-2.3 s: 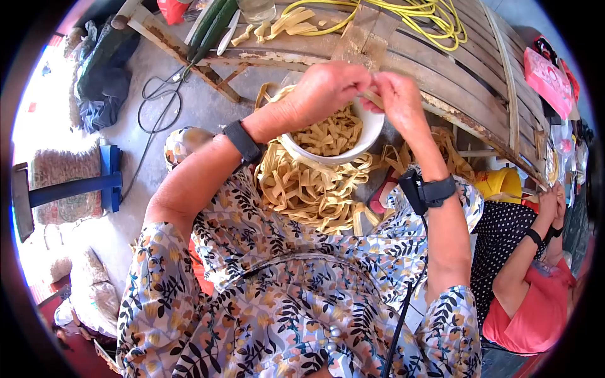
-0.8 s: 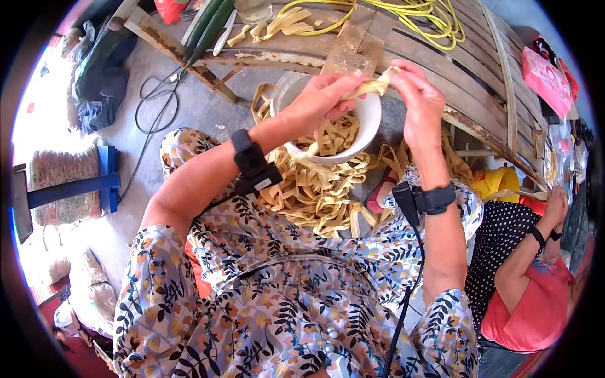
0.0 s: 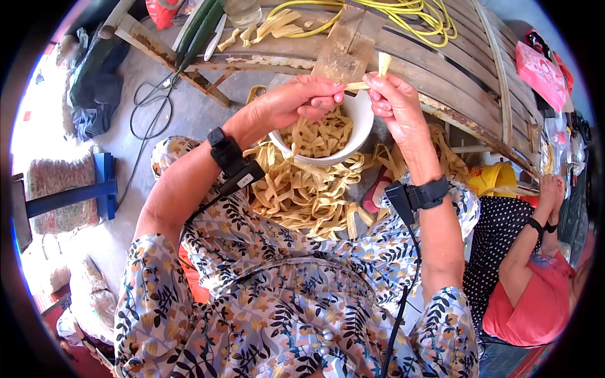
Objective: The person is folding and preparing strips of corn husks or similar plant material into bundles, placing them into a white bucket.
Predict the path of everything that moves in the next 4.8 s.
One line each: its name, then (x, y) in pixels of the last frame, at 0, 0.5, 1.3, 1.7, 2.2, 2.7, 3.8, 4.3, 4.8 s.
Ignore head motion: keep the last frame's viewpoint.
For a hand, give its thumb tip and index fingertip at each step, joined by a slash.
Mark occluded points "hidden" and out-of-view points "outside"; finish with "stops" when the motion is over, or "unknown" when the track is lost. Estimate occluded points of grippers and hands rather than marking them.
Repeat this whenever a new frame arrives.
long pale yellow strip: (357, 86) (349, 25) (329, 30) (357, 97) (346, 79) (348, 96) (364, 85) (351, 88) (348, 88)
left hand: (340, 87)/(339, 104) (326, 23)/(323, 29) (313, 33)/(317, 34) (346, 98)/(348, 84) (340, 90)/(348, 111) (356, 101)/(366, 105) (344, 88)/(352, 96) (339, 89)/(341, 95) (335, 90)/(339, 99)
right hand: (372, 79)/(367, 80) (383, 27)/(377, 32) (354, 62)/(355, 64) (353, 73)/(352, 77) (347, 82)/(334, 83) (347, 91)/(348, 75) (388, 73)/(386, 69) (365, 84)/(360, 79) (360, 90)/(356, 82)

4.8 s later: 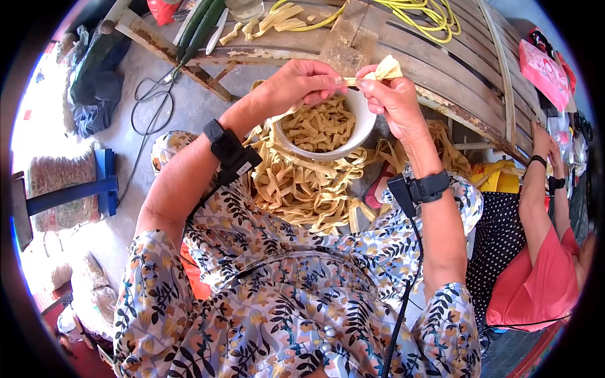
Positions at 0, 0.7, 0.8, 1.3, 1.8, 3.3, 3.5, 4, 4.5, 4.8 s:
long pale yellow strip: (351, 81) (347, 88) (346, 88) (357, 34) (362, 17) (348, 75) (346, 80) (349, 80) (349, 79) (343, 82)
left hand: (338, 83)/(342, 92) (329, 84)/(336, 93) (330, 87)/(336, 97) (335, 31)/(337, 36) (344, 14)/(344, 19) (329, 77)/(330, 82) (333, 80)/(335, 85) (331, 82)/(333, 84) (335, 85)/(336, 85) (330, 85)/(331, 76)
right hand: (363, 83)/(359, 75) (366, 75)/(354, 77) (361, 83)/(352, 80) (383, 35)/(378, 35) (385, 18)/(381, 20) (373, 81)/(370, 72) (374, 81)/(372, 73) (367, 84)/(365, 76) (363, 79)/(363, 70) (360, 88)/(355, 78)

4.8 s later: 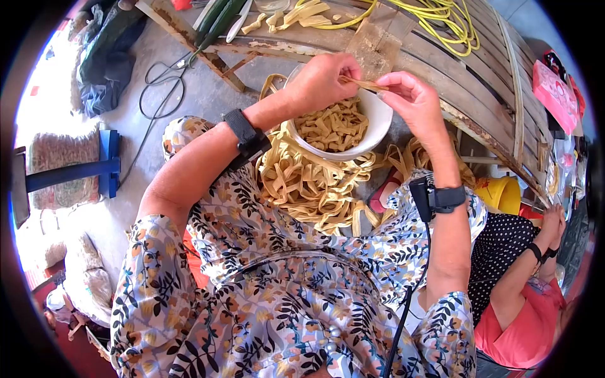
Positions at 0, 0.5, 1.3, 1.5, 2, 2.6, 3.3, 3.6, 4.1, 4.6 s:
long pale yellow strip: (367, 85) (380, 112) (363, 113) (378, 121) (382, 103) (384, 90) (370, 87) (400, 78) (380, 89) (375, 94)
left hand: (354, 86)/(355, 78) (360, 120)/(356, 112) (343, 96)/(346, 94) (348, 96)/(351, 104) (373, 106)/(382, 127) (377, 87)/(385, 94) (369, 90)/(369, 76) (382, 74)/(383, 88) (367, 87)/(368, 103) (364, 94)/(363, 108)
right hand: (383, 93)/(380, 82) (391, 94)/(390, 94) (373, 132)/(369, 132) (364, 148)/(348, 132) (369, 111)/(364, 88) (375, 94)/(382, 73) (376, 94)/(373, 89) (430, 70)/(425, 63) (389, 85)/(384, 83) (397, 77)/(384, 87)

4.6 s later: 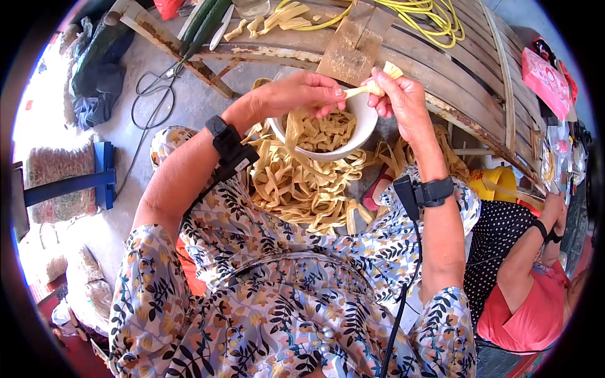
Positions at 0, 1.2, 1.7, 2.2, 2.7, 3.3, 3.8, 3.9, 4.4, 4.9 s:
long pale yellow strip: (355, 92) (363, 18) (335, 18) (371, 91) (341, 117) (353, 101) (360, 94) (360, 89) (380, 79) (361, 86)
left hand: (344, 93)/(344, 107) (347, 16)/(340, 26) (324, 25)/(330, 35) (354, 91)/(360, 84) (333, 92)/(331, 99) (356, 99)/(367, 121) (354, 87)/(347, 86) (358, 94)/(346, 83) (363, 78)/(364, 93) (348, 85)/(347, 102)
right hand: (377, 73)/(364, 84) (400, 25)/(390, 27) (399, 45)/(388, 50) (383, 71)/(377, 72) (339, 133)/(331, 137) (343, 108)/(336, 88) (350, 94)/(352, 100) (355, 99)/(355, 99) (408, 65)/(403, 56) (370, 82)/(365, 81)

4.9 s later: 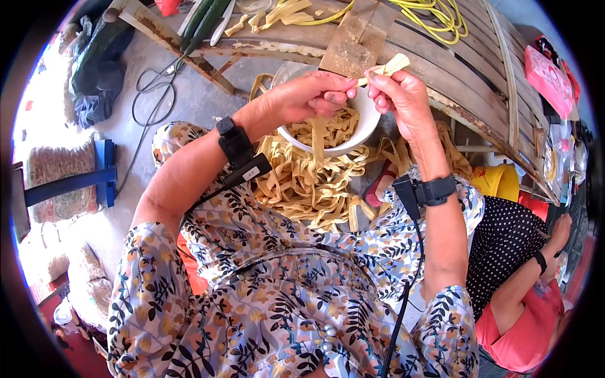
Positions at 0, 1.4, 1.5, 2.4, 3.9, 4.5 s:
long pale yellow strip: (364, 81) (361, 80) (362, 83) (361, 14) (348, 97) (366, 78)
left hand: (351, 79)/(350, 96) (356, 87)/(358, 97) (350, 99)/(348, 109) (337, 5)/(334, 10) (338, 72)/(335, 81) (355, 76)/(362, 83)
right hand: (374, 77)/(368, 76) (372, 70)/(371, 67) (389, 63)/(388, 62) (396, 21)/(396, 21) (349, 111)/(329, 119) (365, 84)/(364, 65)

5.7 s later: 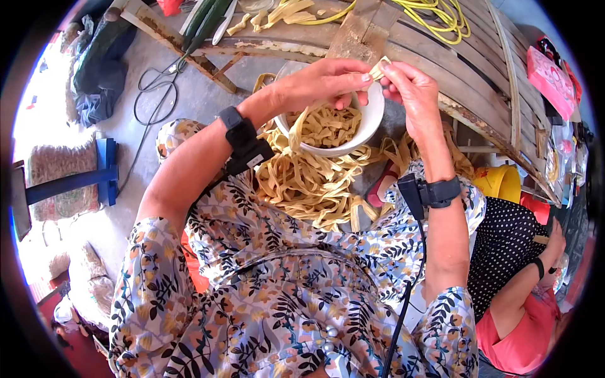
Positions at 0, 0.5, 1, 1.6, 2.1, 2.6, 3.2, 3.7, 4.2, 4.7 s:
long pale yellow strip: (376, 72) (374, 76) (365, 80) (370, 74) (361, 13) (357, 16) (349, 38) (382, 115) (355, 78) (367, 77)
left hand: (371, 79)/(377, 84) (363, 85)/(368, 99) (355, 86)/(356, 103) (342, 91)/(341, 106) (332, 6)/(327, 16) (331, 8)/(325, 16) (329, 48)/(333, 52) (345, 113)/(363, 107) (349, 82)/(353, 100) (353, 70)/(360, 77)
right hand: (385, 66)/(380, 70) (400, 62)/(397, 67) (370, 79)/(365, 75) (407, 55)/(404, 55) (398, 22)/(397, 22) (388, 26)/(389, 27) (397, 72)/(392, 71) (378, 86)/(372, 100) (369, 82)/(350, 76) (368, 78)/(372, 63)

